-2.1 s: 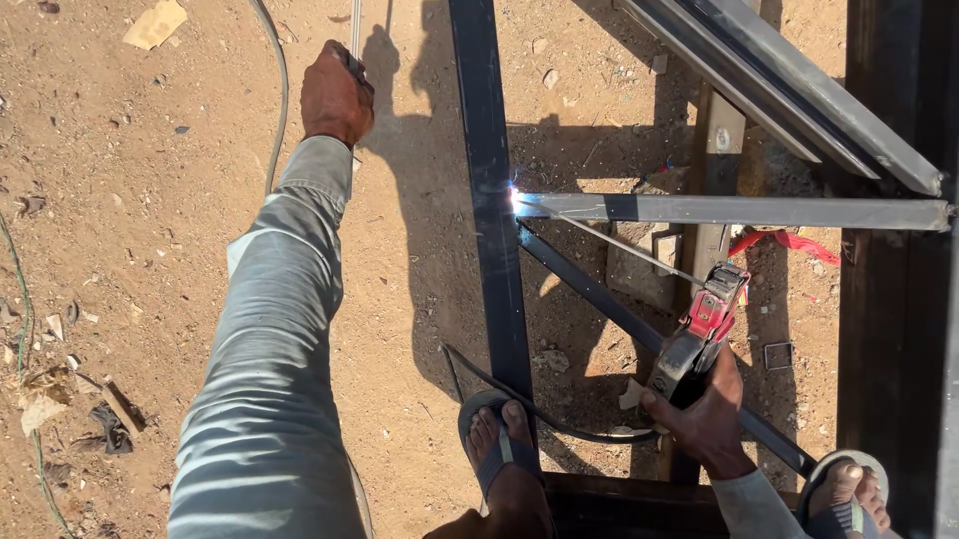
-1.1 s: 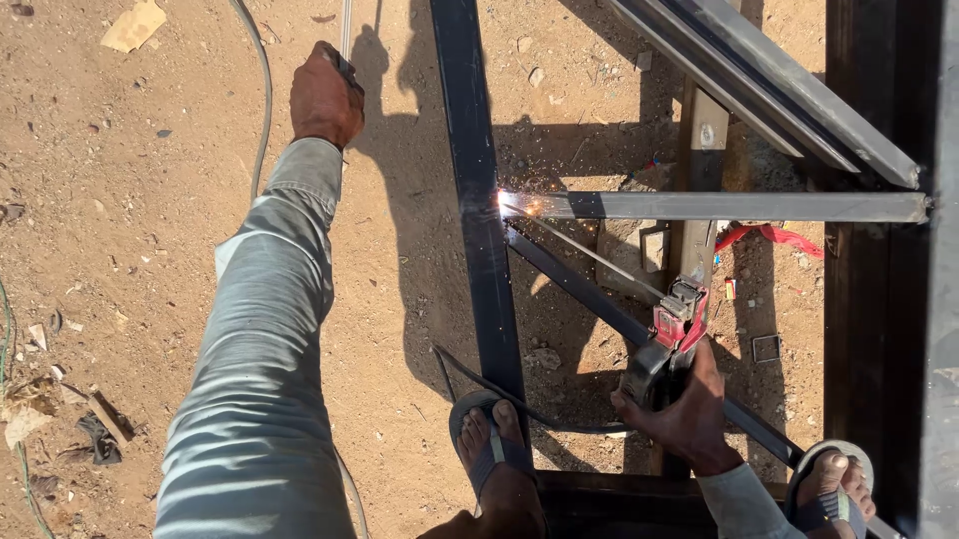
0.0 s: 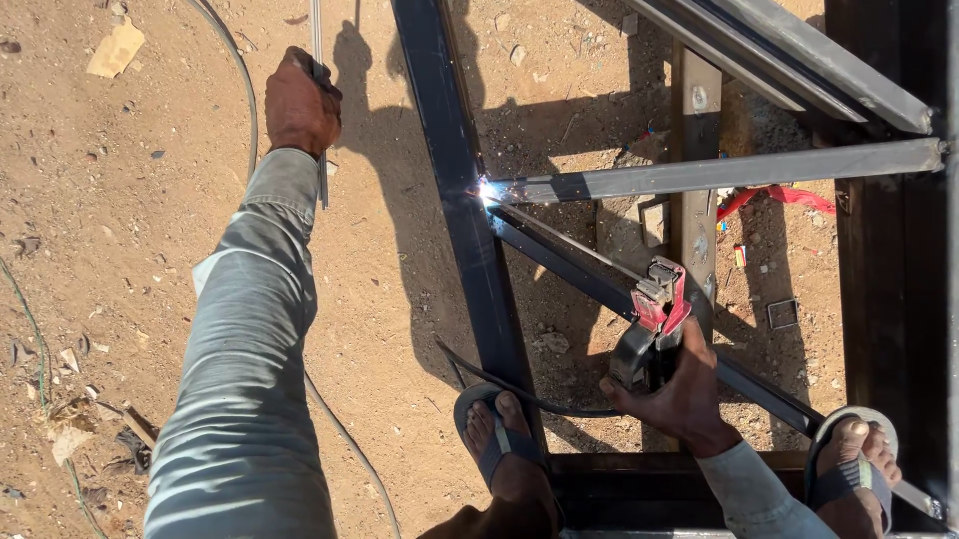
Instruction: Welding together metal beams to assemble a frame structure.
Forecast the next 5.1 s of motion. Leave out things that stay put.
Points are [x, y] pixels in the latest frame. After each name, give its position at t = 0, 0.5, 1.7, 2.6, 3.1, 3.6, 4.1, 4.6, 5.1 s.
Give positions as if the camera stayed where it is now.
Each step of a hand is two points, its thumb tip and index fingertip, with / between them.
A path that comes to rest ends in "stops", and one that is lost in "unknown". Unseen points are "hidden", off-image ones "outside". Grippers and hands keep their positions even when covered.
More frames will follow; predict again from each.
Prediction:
left hand: [313, 70]/[326, 80] [322, 86]/[321, 79] [304, 73]/[319, 80] [285, 60]/[317, 75] [287, 55]/[320, 68] [293, 61]/[321, 74] [289, 57]/[323, 74] [311, 71]/[314, 72] [313, 73]/[319, 77]

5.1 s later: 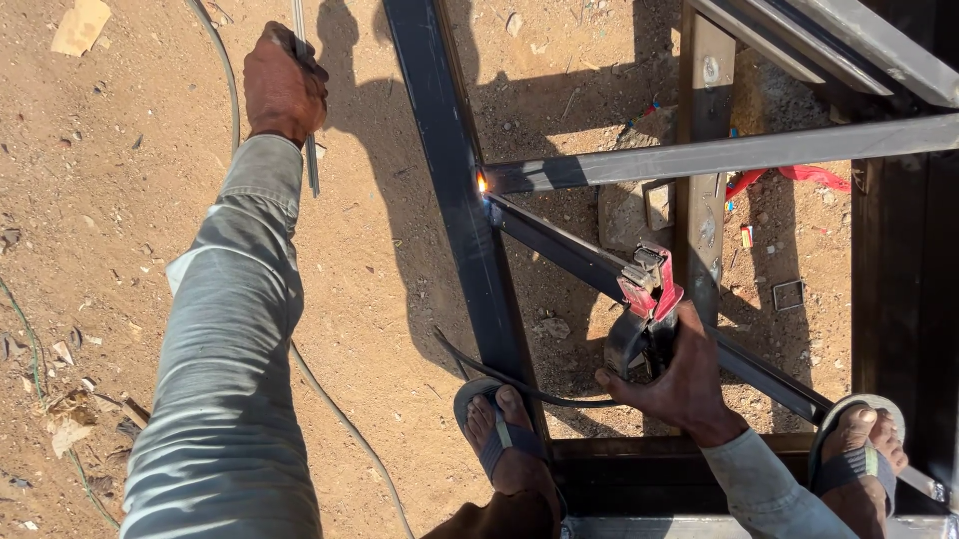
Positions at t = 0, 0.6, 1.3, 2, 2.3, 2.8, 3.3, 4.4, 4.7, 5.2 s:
red and black welding electrode holder: [649, 302] [648, 302] [648, 304] [729, 322] [809, 216] [783, 336] outside [856, 316] [837, 309] [847, 338]
bunch of thin gray welding rods: [301, 48] [301, 47] [301, 48] [292, 41] [270, 74] [200, 295] [180, 375] [284, 299] [309, 300] [332, 277]
left hand: [300, 50]/[306, 55] [304, 51]/[304, 52] [299, 52]/[304, 56] [262, 28]/[296, 45] [236, 51]/[273, 76] [211, 299]/[219, 303] [201, 317]/[202, 317] [284, 323]/[284, 315] [293, 324]/[304, 315] [330, 311]/[334, 302]
right hand: [599, 373]/[647, 301] [599, 376]/[659, 296] [598, 374]/[648, 302] [626, 384]/[671, 302] [755, 319]/[763, 244] [782, 387]/[750, 293] outside [848, 362]/[882, 322] [829, 358]/[870, 314] [844, 356]/[888, 305]

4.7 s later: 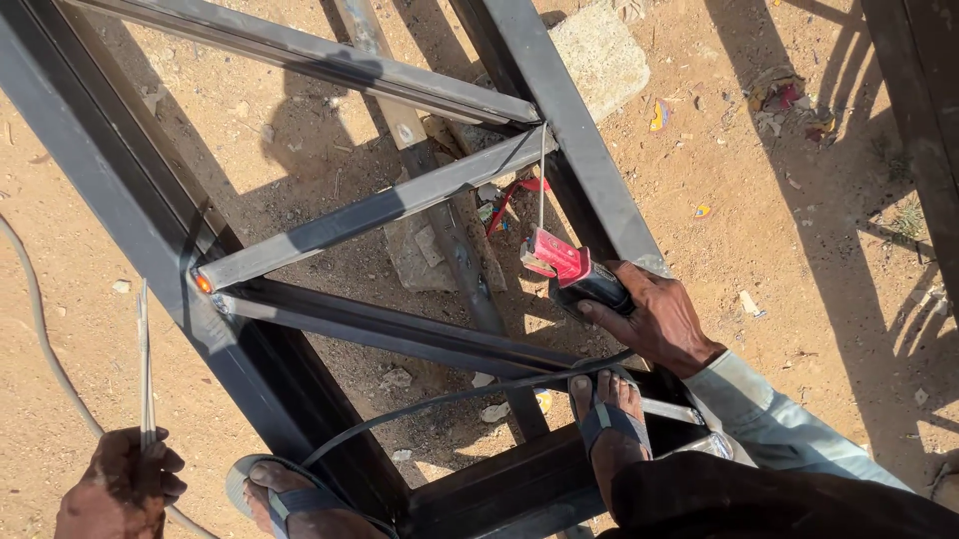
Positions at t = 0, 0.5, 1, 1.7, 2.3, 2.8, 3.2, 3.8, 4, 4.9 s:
red and black welding electrode holder: [577, 269] [582, 292] [722, 211] [583, 270] [578, 278] [583, 278] [577, 268] [578, 270] [586, 276] [573, 267]
bunch of thin gray welding rods: [148, 430] [149, 403] [111, 427] [165, 395] [145, 395] [158, 397] stops
left hand: [134, 459]/[149, 446] [153, 435]/[161, 425] [117, 456]/[125, 448] [170, 430]/[177, 417] [147, 430]/[150, 414] [161, 433]/[163, 414] [165, 433]/[167, 416] [163, 443]/[161, 422] stops
right hand: [584, 312]/[604, 263] [586, 308]/[597, 254] [710, 259]/[736, 204] [615, 307]/[627, 259] [609, 317]/[624, 261] [607, 316]/[624, 265] [601, 308]/[615, 260] [602, 311]/[621, 266] [606, 315]/[621, 266] [600, 309]/[613, 255]

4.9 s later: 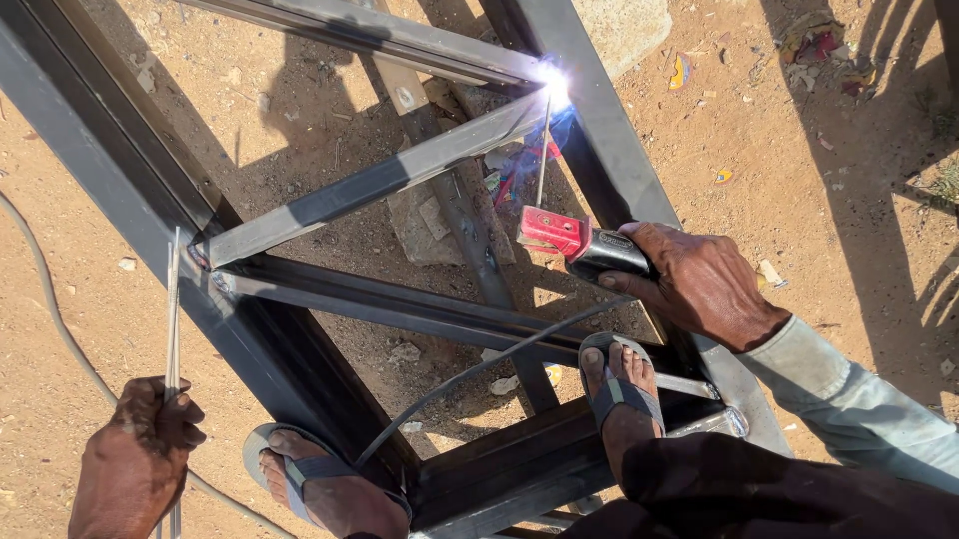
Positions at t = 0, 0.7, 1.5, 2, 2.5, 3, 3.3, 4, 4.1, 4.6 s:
left hand: [180, 420]/[177, 402] [183, 420]/[179, 404] [181, 415]/[181, 404] [182, 413]/[182, 398] [185, 418]/[184, 397] [185, 417]/[187, 392] [186, 411]/[186, 394] [187, 409]/[186, 389] stops

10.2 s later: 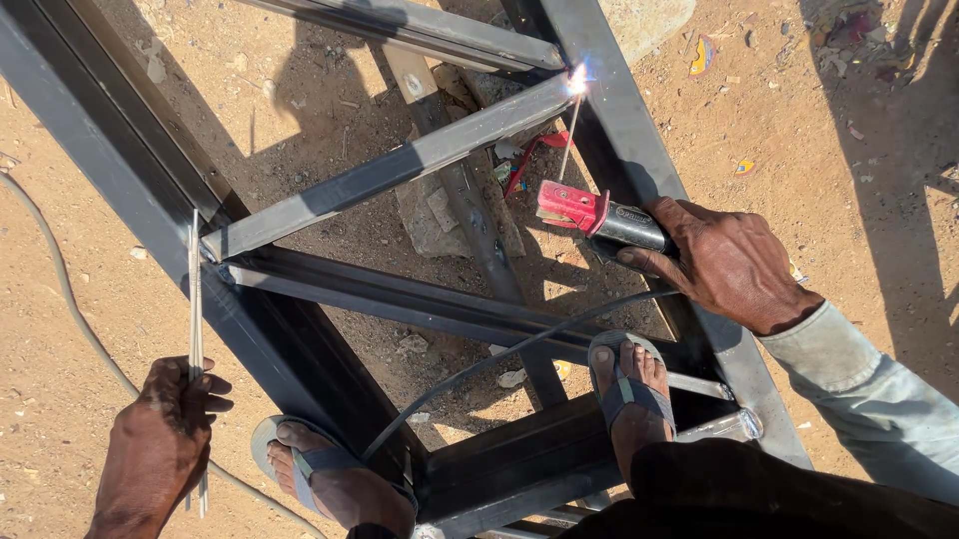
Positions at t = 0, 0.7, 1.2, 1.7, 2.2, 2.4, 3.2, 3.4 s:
red and black welding electrode holder: [599, 219] [599, 218] [598, 217] [602, 218] [601, 217] [604, 218] [564, 261] [541, 236]
left hand: [197, 395]/[205, 380] [200, 403]/[207, 383] [205, 391]/[208, 381] [205, 406]/[209, 378] [210, 392]/[211, 380] stops
right hand: [633, 258]/[653, 214] [631, 260]/[652, 216] [632, 257]/[656, 212] [635, 258]/[655, 212] [637, 260]/[656, 210] [636, 262]/[658, 213] [618, 290]/[616, 227] [598, 276]/[599, 215]

